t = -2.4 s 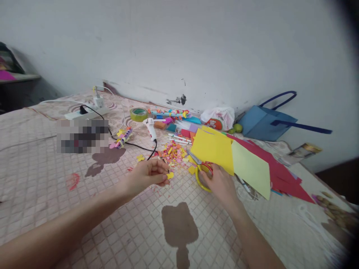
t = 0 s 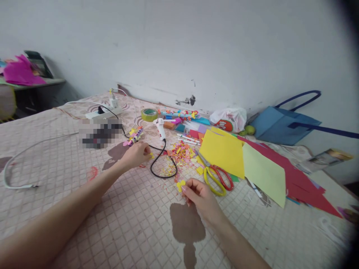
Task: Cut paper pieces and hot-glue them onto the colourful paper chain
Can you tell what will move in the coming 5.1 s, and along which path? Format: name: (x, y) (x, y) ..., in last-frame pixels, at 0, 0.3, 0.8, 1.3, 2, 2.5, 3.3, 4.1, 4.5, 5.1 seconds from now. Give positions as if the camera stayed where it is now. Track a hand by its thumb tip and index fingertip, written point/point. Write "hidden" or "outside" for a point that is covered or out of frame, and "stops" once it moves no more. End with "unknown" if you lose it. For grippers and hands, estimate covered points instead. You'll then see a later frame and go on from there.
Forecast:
yellow paper flower: (181, 185) (184, 180) (184, 180) (180, 185) (182, 181) (181, 182) (167, 160) (145, 164) stops
yellow paper flower: (151, 156) (172, 168) (182, 179) (179, 184) (181, 181) (180, 181) (166, 161) (144, 164) stops
colourful paper chain: (134, 136) (134, 136) (134, 136) (134, 136) (134, 136) (134, 136) (134, 136) (133, 135) (135, 134) (131, 143)
left hand: (152, 156)/(149, 155) (173, 168)/(168, 168) (183, 172)/(180, 179) (185, 179)/(178, 184) (182, 173)/(180, 183) (183, 188)/(180, 186) (166, 160)/(164, 166) (131, 146)/(131, 149) (135, 138)/(133, 134) (122, 146)/(121, 139)
right hand: (182, 185)/(186, 194) (185, 181)/(186, 188) (184, 181)/(186, 187) (184, 180)/(183, 185) (184, 182)/(187, 186) (185, 181)/(184, 181) (186, 181)/(184, 191) (184, 183)/(182, 191) stops

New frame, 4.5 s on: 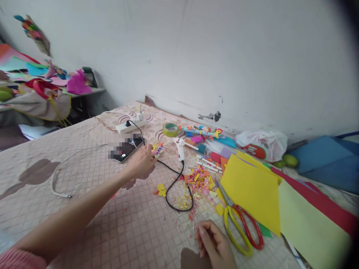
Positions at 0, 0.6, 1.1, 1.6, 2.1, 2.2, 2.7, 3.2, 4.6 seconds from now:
yellow paper flower: (162, 190) (162, 190) (162, 190) (162, 190) (162, 192) (162, 190) (160, 187) (146, 171) (144, 178)
white hot glue gun: (180, 146) (180, 146) (180, 146) (180, 146) (180, 146) (180, 146) (180, 146) (180, 145) (181, 187)
colourful paper chain: (155, 151) (150, 162) (149, 163) (146, 166) (141, 168) stops
left hand: (155, 158)/(154, 152) (143, 167)/(142, 159) (140, 170)/(143, 162) (145, 182)/(146, 178) (158, 187)/(158, 188) (161, 185)/(159, 187) (162, 188)/(159, 188) (142, 172)/(145, 174) (139, 181)/(142, 182)
right hand: (200, 229)/(197, 235) (198, 228)/(196, 235) (199, 229)/(195, 236) (199, 226)/(197, 234) (184, 204)/(184, 210) (180, 197)/(179, 202) (163, 185)/(165, 191) (179, 156)/(185, 152) (180, 199)/(175, 197)

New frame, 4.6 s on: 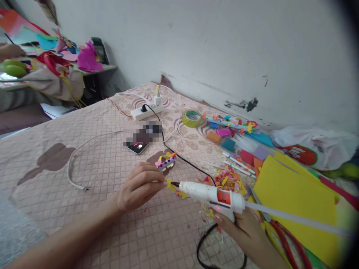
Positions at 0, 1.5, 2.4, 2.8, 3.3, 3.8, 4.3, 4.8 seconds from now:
yellow paper flower: (170, 184) (170, 157) (172, 160) stops
white hot glue gun: (216, 199) (232, 195) stops
left hand: (163, 187)/(167, 189) (165, 157)/(167, 159) (170, 157)/(171, 159) (171, 156)/(172, 153) (170, 157)/(173, 152) (171, 159)/(174, 153) (170, 159)/(173, 148) (171, 160)/(174, 149)
right hand: (214, 214)/(204, 208) (227, 210)/(223, 217) (226, 209)/(225, 220) (226, 208)/(228, 221) (227, 209)/(227, 222) (226, 208)/(228, 220) (227, 209)/(231, 223) (226, 209)/(230, 223)

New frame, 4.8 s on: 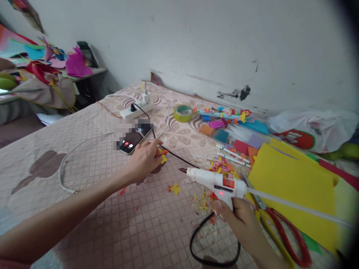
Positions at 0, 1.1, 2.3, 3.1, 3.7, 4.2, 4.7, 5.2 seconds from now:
yellow paper flower: (176, 189) (175, 189) (177, 191) (179, 191) (177, 187) (170, 186) (166, 192) (164, 190)
white hot glue gun: (220, 185) (221, 178) (221, 181) (220, 181) (221, 180) (219, 183) (214, 197) (213, 196)
left hand: (161, 157)/(164, 146) (172, 192)/(173, 188) (172, 191)/(172, 192) (170, 190)/(174, 192) (169, 187)/(172, 190) (164, 185)/(167, 186) (157, 191)/(160, 193) (157, 189)/(162, 192)
right hand: (215, 201)/(221, 214) (217, 195)/(219, 206) (219, 199)/(220, 210) (218, 197)/(219, 209) (218, 196)/(222, 208) (217, 199)/(219, 212) (211, 215)/(210, 221) (211, 214)/(219, 230)

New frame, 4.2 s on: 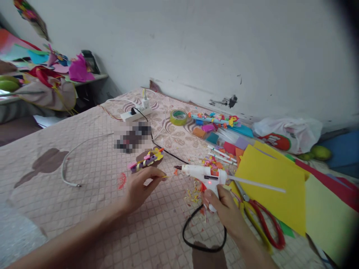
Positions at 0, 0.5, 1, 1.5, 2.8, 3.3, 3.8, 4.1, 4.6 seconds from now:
yellow paper flower: (165, 179) (162, 182) (160, 180) (160, 178) (157, 151) (157, 151) (158, 151) stops
white hot glue gun: (208, 176) (201, 186) (200, 185) (200, 185) (202, 156) (193, 147) stops
left hand: (160, 178)/(163, 178) (154, 181)/(157, 182) (154, 180)/(158, 180) (154, 179)/(158, 180) (155, 154)/(154, 154) stops
right hand: (205, 189)/(207, 201) (199, 200)/(199, 207) (199, 199)/(206, 213) (198, 199)/(200, 210) (200, 169)/(199, 174) (189, 156)/(191, 155) (191, 157)/(192, 152) stops

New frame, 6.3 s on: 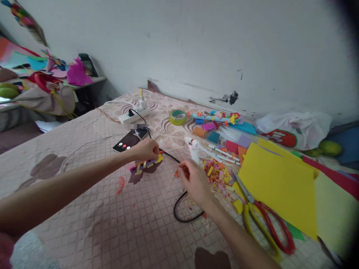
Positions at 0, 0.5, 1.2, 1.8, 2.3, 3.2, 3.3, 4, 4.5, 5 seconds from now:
right hand: (181, 168)/(178, 167) (165, 163)/(161, 159) (165, 161)/(163, 160) (165, 161)/(163, 160) (163, 162)/(160, 161) (163, 161)/(162, 161) (163, 161)/(162, 161) (163, 161)/(161, 162) stops

